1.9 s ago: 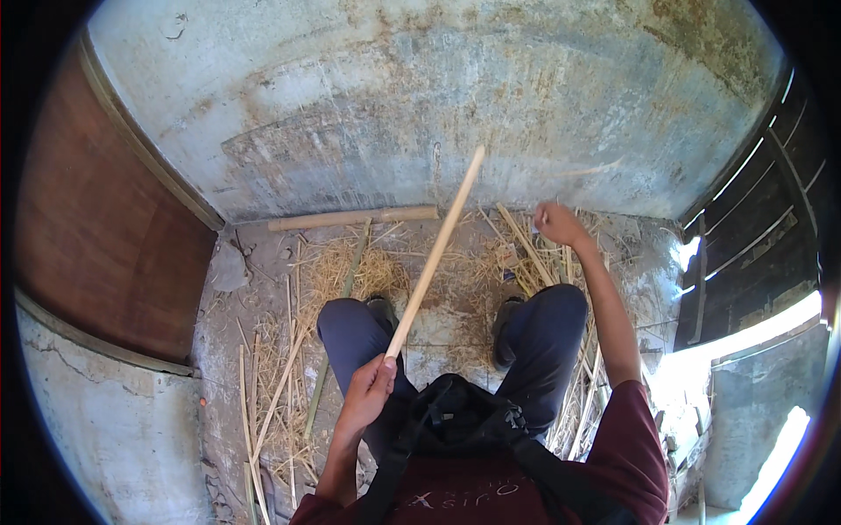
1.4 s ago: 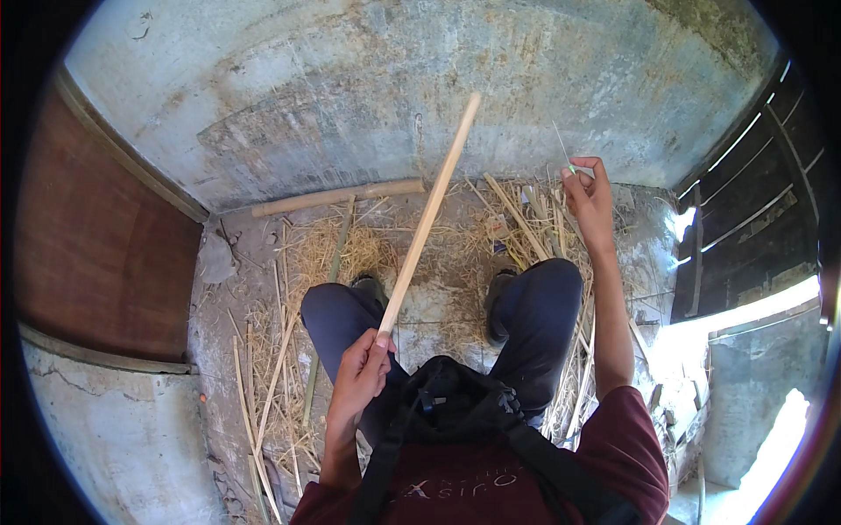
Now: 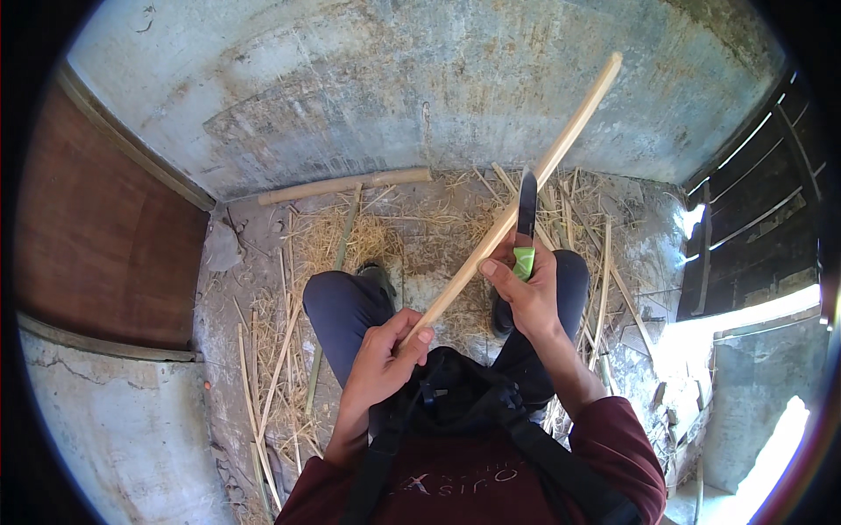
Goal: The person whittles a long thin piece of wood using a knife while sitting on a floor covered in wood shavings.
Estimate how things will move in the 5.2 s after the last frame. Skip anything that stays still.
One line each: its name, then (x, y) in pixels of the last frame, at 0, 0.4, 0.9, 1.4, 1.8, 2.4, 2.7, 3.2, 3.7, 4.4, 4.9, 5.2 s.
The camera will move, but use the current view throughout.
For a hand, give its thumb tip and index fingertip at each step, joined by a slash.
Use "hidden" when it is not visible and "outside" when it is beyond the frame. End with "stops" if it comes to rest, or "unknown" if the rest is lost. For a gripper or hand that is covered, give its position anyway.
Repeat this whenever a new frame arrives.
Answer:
long thin pale wooden strip: (499, 228) (503, 225) (506, 204) (515, 192) (521, 194) (521, 195) (514, 203) (518, 204) (513, 208) (497, 206) (482, 216) (475, 219)
green-handled knife: (526, 236) (523, 242) (506, 273) (449, 296) (449, 297) (451, 291) (472, 261) (446, 290) (469, 261) (461, 253) (507, 195) (509, 188)
left hand: (429, 330)/(427, 338) (439, 320)/(436, 313) (437, 309)/(441, 322) (439, 311)/(446, 321) (439, 311)/(443, 331) (440, 310)/(456, 304) (434, 310)/(447, 304) (437, 308)/(443, 299) (434, 313)/(439, 306) (419, 311)/(430, 308) (409, 319)/(419, 317) (405, 323)/(414, 319)
right hand: (480, 265)/(489, 237) (477, 271)/(484, 253) (487, 294)/(506, 263) (458, 316)/(466, 309) (461, 319)/(473, 316) (473, 307)/(479, 309) (481, 290)/(488, 287) (471, 300)/(479, 306) (489, 281)/(496, 281) (492, 261)/(496, 263) (510, 223)/(519, 225) (516, 206)/(524, 210)

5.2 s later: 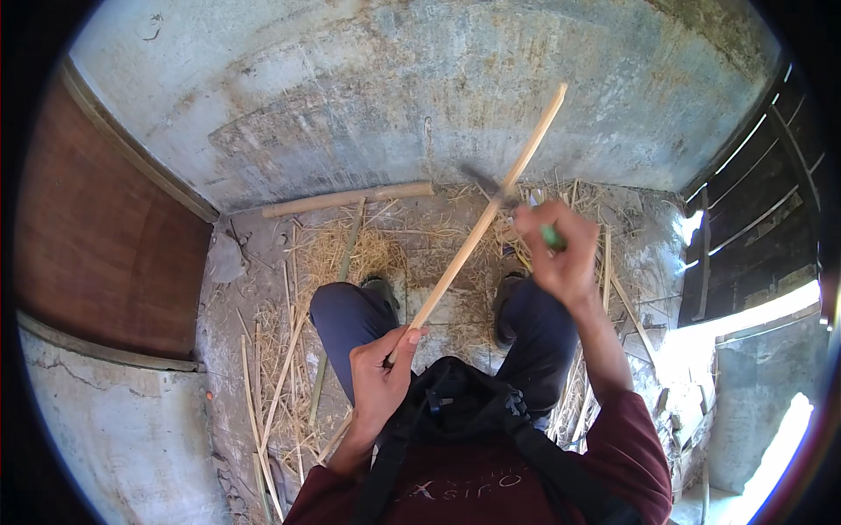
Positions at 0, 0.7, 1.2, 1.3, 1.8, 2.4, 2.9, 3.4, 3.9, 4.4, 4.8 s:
long thin pale wooden strip: (478, 232) (468, 234) (466, 237) (468, 235) (462, 236) (454, 229) (451, 231) (456, 236) (445, 239) (448, 237) (436, 231)
green-handled knife: (510, 202) (478, 222) (513, 179) (520, 169) (489, 195) (468, 204) (468, 197) (502, 178) (479, 171) (520, 153) (561, 153)
left hand: (412, 333)/(420, 329) (405, 333)/(415, 335) (405, 336)/(411, 335) (405, 337)/(411, 336) (402, 338)/(411, 341) (397, 334)/(408, 337) (395, 337)/(406, 340) (396, 339)/(407, 343) (395, 340)/(404, 346) (389, 345)/(401, 351) (390, 335)/(408, 350)
right hand: (517, 219)/(524, 222) (502, 232)/(508, 232) (518, 200)/(523, 202) (522, 191)/(527, 193) (506, 208)/(512, 206) (488, 221)/(490, 222) (485, 220)/(488, 223) (498, 193)/(504, 199) (494, 189)/(493, 190) (520, 163)/(525, 162) (560, 167)/(561, 158)

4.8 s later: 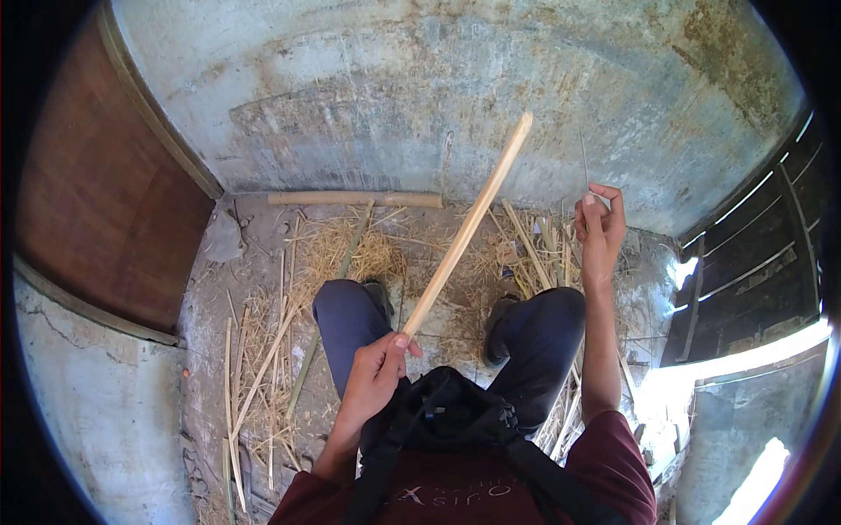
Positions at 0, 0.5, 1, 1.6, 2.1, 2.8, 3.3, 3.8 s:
long thin pale wooden strip: (461, 241) (507, 231) (507, 228) (513, 226) (504, 224) (502, 226) (500, 225) (493, 231)
green-handled knife: (587, 188) (457, 293) (449, 303) (452, 301) (451, 294) (446, 296) (443, 295) (466, 249)
left hand: (403, 336)/(416, 354) (434, 321)/(438, 348) (443, 323)/(443, 338) (446, 322)/(445, 328) (439, 320)/(435, 332) (438, 325)/(438, 328) (438, 322)/(436, 331) (434, 327)/(432, 341)
right hand: (585, 200)/(586, 192) (472, 316)/(476, 303) (465, 323)/(468, 316) (472, 320)/(474, 317) (470, 310)/(472, 307) (465, 317)/(463, 310) (463, 316)/(463, 314) (491, 278)/(490, 276)

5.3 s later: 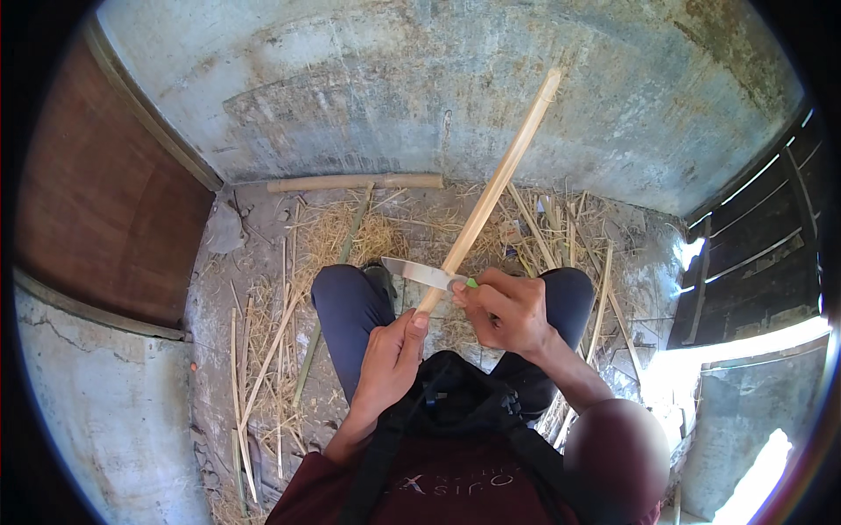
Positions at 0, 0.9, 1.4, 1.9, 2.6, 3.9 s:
long thin pale wooden strip: (484, 209) (475, 212) (469, 219) (486, 216) (489, 217) (474, 229)
green-handled knife: (439, 278) (443, 263) (460, 259) (435, 297) (439, 288) (472, 228)
left hand: (420, 314)/(424, 336) (414, 317)/(416, 343) (410, 321)/(412, 349) (414, 314)/(415, 355) (418, 320)/(417, 355) (409, 328)/(408, 361)
right hand: (464, 297)/(459, 292) (464, 284)/(463, 284) (480, 277)/(480, 278) (457, 311)/(460, 309) (470, 297)/(474, 297) (497, 252)/(501, 261)

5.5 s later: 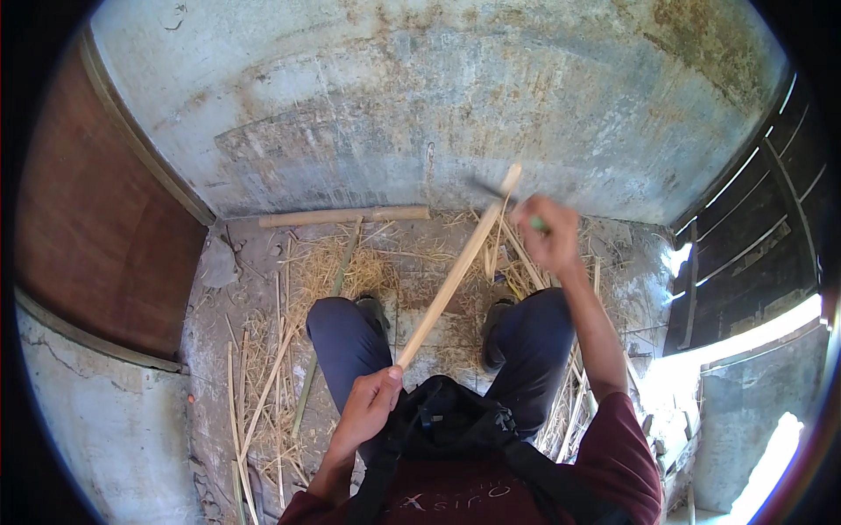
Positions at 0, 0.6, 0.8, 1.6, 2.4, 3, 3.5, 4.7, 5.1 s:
long thin pale wooden strip: (453, 278) (398, 256) (405, 243) (442, 271) (451, 270) (445, 275) (456, 290) (439, 287) (439, 287)
green-handled knife: (509, 201) (515, 205) (478, 172) (484, 187) (528, 178) (541, 174) (537, 169) (564, 172) (547, 173)
left hand: (392, 368)/(392, 396) (366, 343)/(373, 368) (375, 332)/(380, 356) (428, 294)/(422, 287) (446, 296)/(442, 295) (444, 295)/(440, 295) (451, 312)/(446, 306) (441, 300)/(436, 300) (440, 298)/(437, 299)
right hand: (513, 214)/(523, 219) (503, 214)/(506, 205) (485, 180)/(483, 184) (480, 199)/(464, 203) (506, 182)/(509, 173) (516, 183)/(521, 172) (513, 175)/(522, 163) (546, 181)/(550, 162) (539, 199)/(537, 162)

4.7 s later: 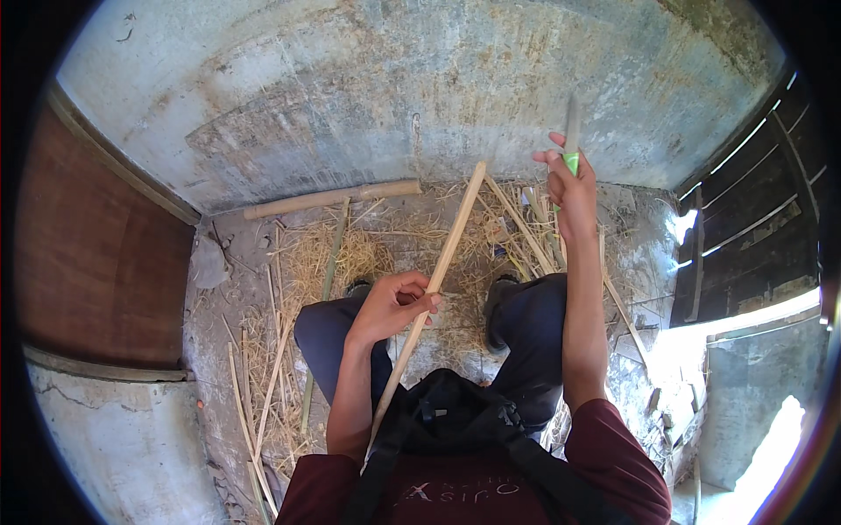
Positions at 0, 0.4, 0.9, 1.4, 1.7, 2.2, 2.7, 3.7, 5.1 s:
long thin pale wooden strip: (435, 283) (434, 284) (436, 282) (436, 288) (440, 285) (443, 284) (436, 294) (477, 251) (486, 260)
green-handled knife: (572, 146) (551, 147) (551, 150) (547, 138) (534, 156) (507, 158) (510, 158) (441, 335) (448, 337)
left hand: (437, 299)/(432, 299) (437, 297)/(433, 297) (438, 297)/(435, 298) (440, 300)/(439, 298) (440, 302)/(441, 300) (437, 302)/(441, 297) (418, 358)/(425, 354) (428, 368)/(430, 370) (431, 384)/(428, 386)
right hand: (552, 157)/(554, 134) (543, 178)/(539, 136) (543, 188)/(532, 139) (541, 151)/(542, 131) (567, 145)/(531, 133) (483, 183)/(498, 143) (479, 181)/(503, 144) (470, 356)/(456, 348) (478, 361)/(457, 353)

